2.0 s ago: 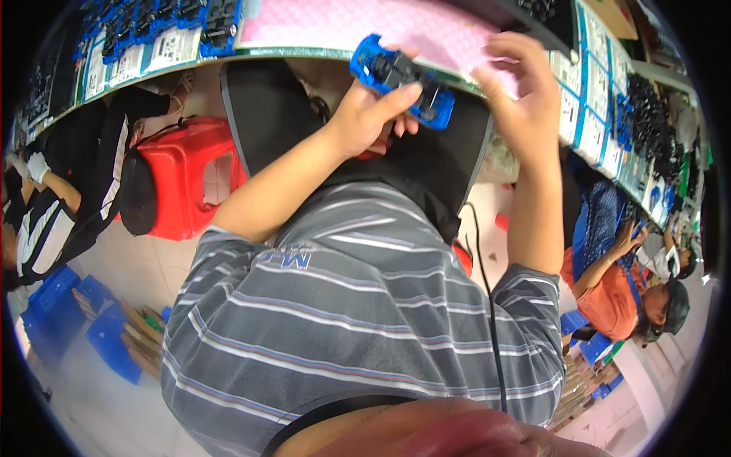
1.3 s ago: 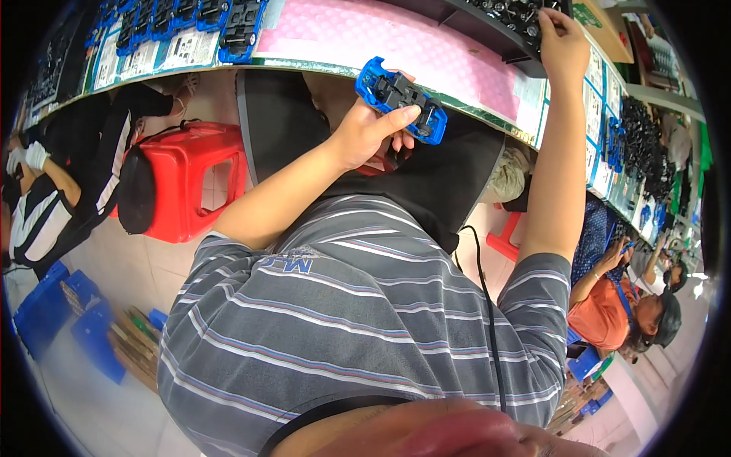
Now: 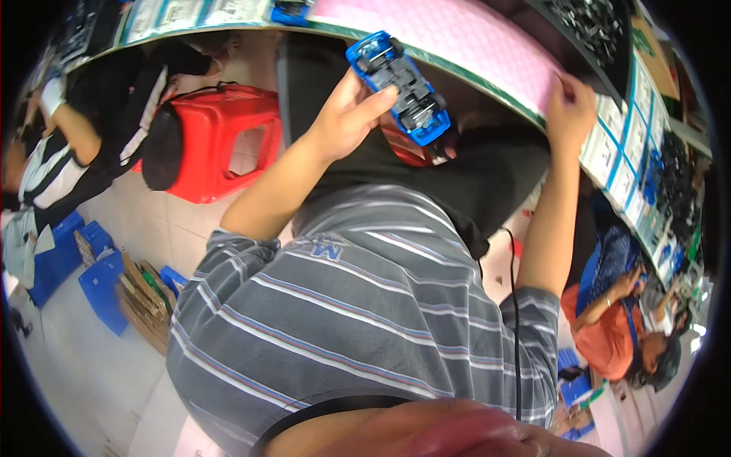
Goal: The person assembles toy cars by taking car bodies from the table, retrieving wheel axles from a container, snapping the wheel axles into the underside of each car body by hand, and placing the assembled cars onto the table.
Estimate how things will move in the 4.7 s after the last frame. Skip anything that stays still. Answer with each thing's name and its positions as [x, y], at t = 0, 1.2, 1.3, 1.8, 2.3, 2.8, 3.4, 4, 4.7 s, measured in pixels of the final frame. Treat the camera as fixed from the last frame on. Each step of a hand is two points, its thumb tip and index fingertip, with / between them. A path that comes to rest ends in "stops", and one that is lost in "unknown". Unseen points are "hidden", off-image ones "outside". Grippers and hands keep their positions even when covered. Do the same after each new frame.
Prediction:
blue toy car body: [399, 88] outside stops
blue toy car body: hidden [657, 179] [657, 179] [657, 179] [656, 171] [544, 139] [479, 122] [473, 118] [493, 107]
left hand: [390, 90]/[397, 55] outside [201, 1]/outside [451, 94]/[455, 89] [459, 114]/[461, 111] [502, 149]/[509, 121] [474, 129]/[481, 106] [469, 126]/[475, 101] [495, 110]/[494, 110]
right hand: [560, 76]/[565, 75] [627, 165]/[636, 165] [640, 185]/[649, 187] [636, 183]/[638, 185] [642, 177]/[655, 177] [556, 169]/[553, 153] [585, 43]/[586, 42] [599, 63]/[595, 53] [613, 73]/[622, 79]

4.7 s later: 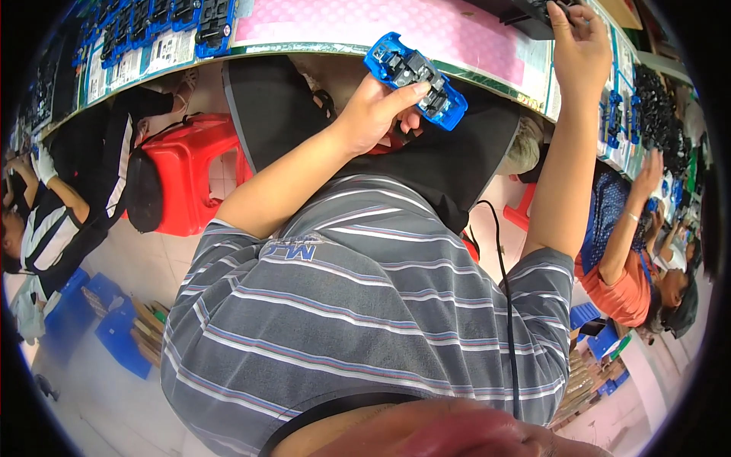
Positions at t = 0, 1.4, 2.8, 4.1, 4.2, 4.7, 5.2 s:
blue toy car body: [416, 81] [391, 78] [384, 102] [390, 108] [388, 105] [333, 103] [395, 51]
axle with two black wheels: hidden hidden [373, 73] [381, 78] [377, 77] [320, 68] [419, 21]
left hand: [428, 83]/[431, 83] [402, 80]/[405, 74] [353, 85]/[397, 79] [374, 89]/[402, 74] [370, 91]/[400, 78] [314, 91]/[338, 69] [395, 50]/[393, 35]
right hand: [557, 11]/[568, 16] outside [389, 79]/[400, 66] [397, 78]/[403, 69] [404, 71]/[409, 65] [468, 32]/[476, 36] [430, 19]/[433, 13]

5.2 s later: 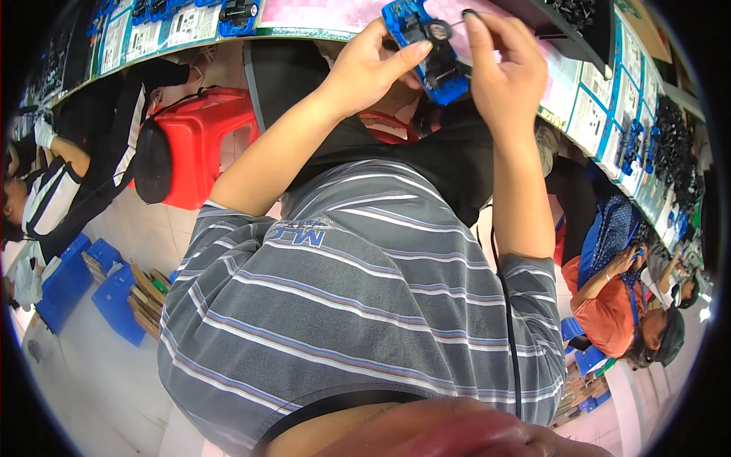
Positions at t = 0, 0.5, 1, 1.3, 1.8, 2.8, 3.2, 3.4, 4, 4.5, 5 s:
blue toy car body: [426, 50] [441, 29] [447, 49] [447, 49] [447, 49] [447, 49] [447, 49] [433, 13] outside [358, 40] [140, 58]
axle with two black wheels: [455, 23] [485, 58] [454, 97] [450, 96] [453, 106] [432, 74] [416, 51] outside hidden hidden hidden
left hand: [427, 49]/[425, 32] [429, 11]/outside [456, 83]/[461, 69] [452, 83]/[457, 68] [449, 89]/[455, 77] [432, 66]/[426, 52] [413, 52]/[407, 42] [405, 46]/[401, 34] [411, 48]/[409, 32] [379, 57]/[371, 17] [149, 54]/[154, 47]
right hand: [467, 24]/[470, 17] [499, 54]/[500, 39] [462, 76]/[459, 63] [459, 81]/[457, 66] [466, 89]/[464, 69] [419, 102]/[436, 49] [411, 68]/[427, 28] outside [417, 5]/outside [369, 25]/outside [502, 20]/[507, 18]

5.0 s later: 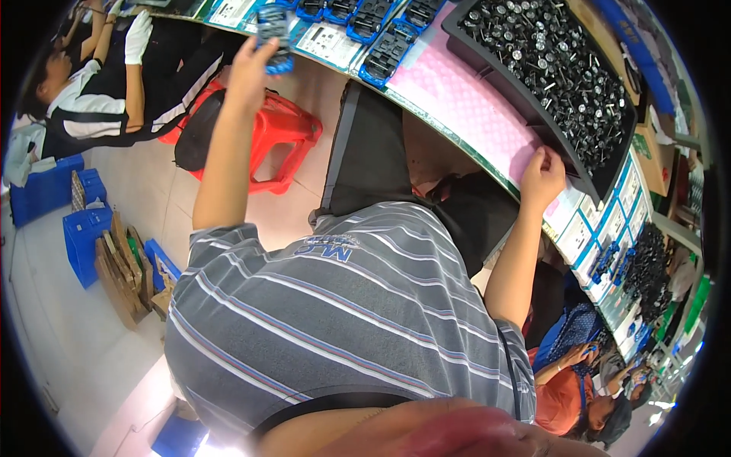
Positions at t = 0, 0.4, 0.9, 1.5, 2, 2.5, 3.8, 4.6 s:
blue toy car body: [274, 39] outside outside hidden hidden hidden hidden hidden
blue toy car body: hidden [607, 259] [607, 259] [615, 251] [583, 226] [500, 185] [500, 185] [457, 156]
axle with two black wheels: hidden hidden hidden hidden hidden hidden [492, 181] [468, 169]
left hand: [277, 40]/[280, 35] outside outside/[231, 2] [334, 108]/[333, 105] [492, 196]/[499, 183] [494, 193]/[495, 180] [490, 157]/[488, 160] [457, 156]/[463, 148]
right hand: [541, 147]/[544, 146] [530, 146]/[534, 143] [528, 145]/[532, 142] [602, 230]/[611, 235] [566, 222]/[581, 215] [588, 146]/[596, 148] [494, 186]/[513, 172] [484, 206]/[493, 196]

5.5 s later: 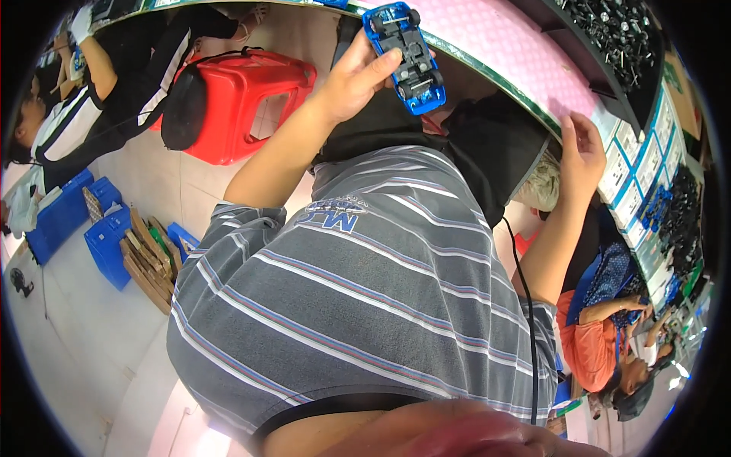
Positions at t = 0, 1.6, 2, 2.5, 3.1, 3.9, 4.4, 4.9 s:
blue toy car body: [404, 58] outside outside hidden hidden hidden hidden hidden
blue toy car body: [653, 210] [653, 210] [653, 210] [651, 188] [542, 97] [478, 65] [497, 76] [503, 80]
left hand: [402, 52]/[414, 23] outside outside outside [540, 106]/[542, 102] [486, 70]/[493, 58] [502, 81]/[510, 74] [508, 81]/[509, 85]
right hand: [564, 116]/[568, 110] [594, 109]/[596, 111] [622, 160]/[627, 161] [640, 186]/[651, 204] [562, 127]/[588, 102] [641, 45]/[644, 57] [527, 100]/[529, 86] [537, 86]/[527, 82]

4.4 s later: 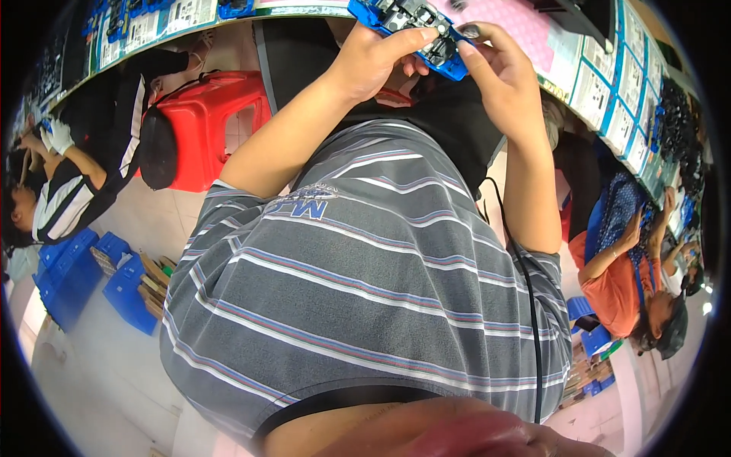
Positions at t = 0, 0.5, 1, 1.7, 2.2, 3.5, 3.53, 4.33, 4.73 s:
blue toy car body: [416, 30] [429, 32] [415, 35] [419, 48] [421, 46] [420, 43] [423, 43] [413, 29] [399, 23]
axle with two black wheels: [471, 32] [463, 20] [486, 77] [468, 81] [469, 84] hidden hidden [440, 42] [433, 36]
left hand: [431, 34]/[440, 24] [441, 32]/[445, 36] [428, 32]/[436, 32] [428, 34]/[429, 38] unknown
right hand: [468, 45]/[468, 30] [478, 28]/[467, 27] [469, 54]/[460, 44] [452, 63]/[445, 56] [453, 64]/[438, 49] [502, 25]/[515, 30] [505, 24]/[519, 26] [443, 55]/[467, 17] outside

